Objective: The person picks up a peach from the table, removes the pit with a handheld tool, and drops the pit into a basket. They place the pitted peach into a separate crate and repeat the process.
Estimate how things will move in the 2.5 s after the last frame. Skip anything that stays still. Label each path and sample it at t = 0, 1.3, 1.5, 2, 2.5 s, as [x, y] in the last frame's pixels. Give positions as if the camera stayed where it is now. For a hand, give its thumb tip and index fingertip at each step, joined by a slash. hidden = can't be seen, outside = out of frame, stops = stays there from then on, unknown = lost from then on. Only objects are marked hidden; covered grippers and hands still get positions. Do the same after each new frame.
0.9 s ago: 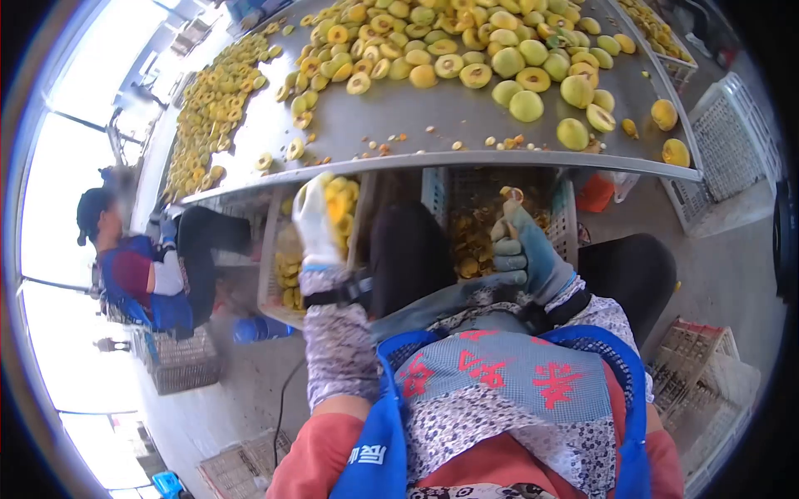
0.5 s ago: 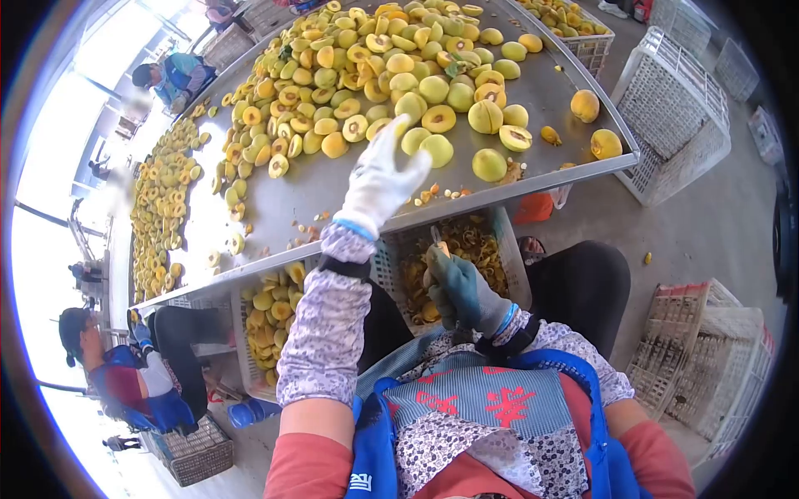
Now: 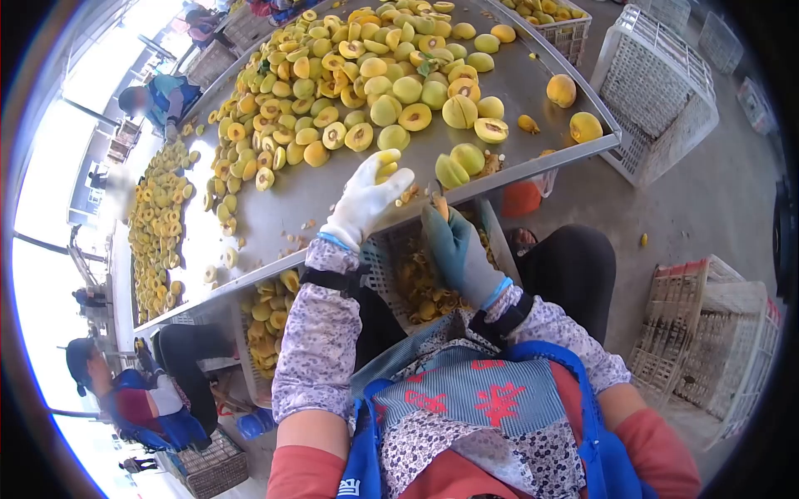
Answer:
yellow-green peach half: [449, 171] [394, 227] [395, 234] [396, 254] [395, 257]
small metal pitting tool: [437, 200] [400, 239] [398, 246] [396, 273] hidden
left hand: [404, 169]/[394, 152] [370, 207]/[395, 195] [371, 210]/[401, 208] [375, 222]/[409, 241] [373, 231]/[404, 243]
right hand: [435, 208]/[428, 227] [394, 253]/[398, 257] [396, 262]/[398, 274] [398, 287]/[389, 306] [395, 286]/[393, 315]

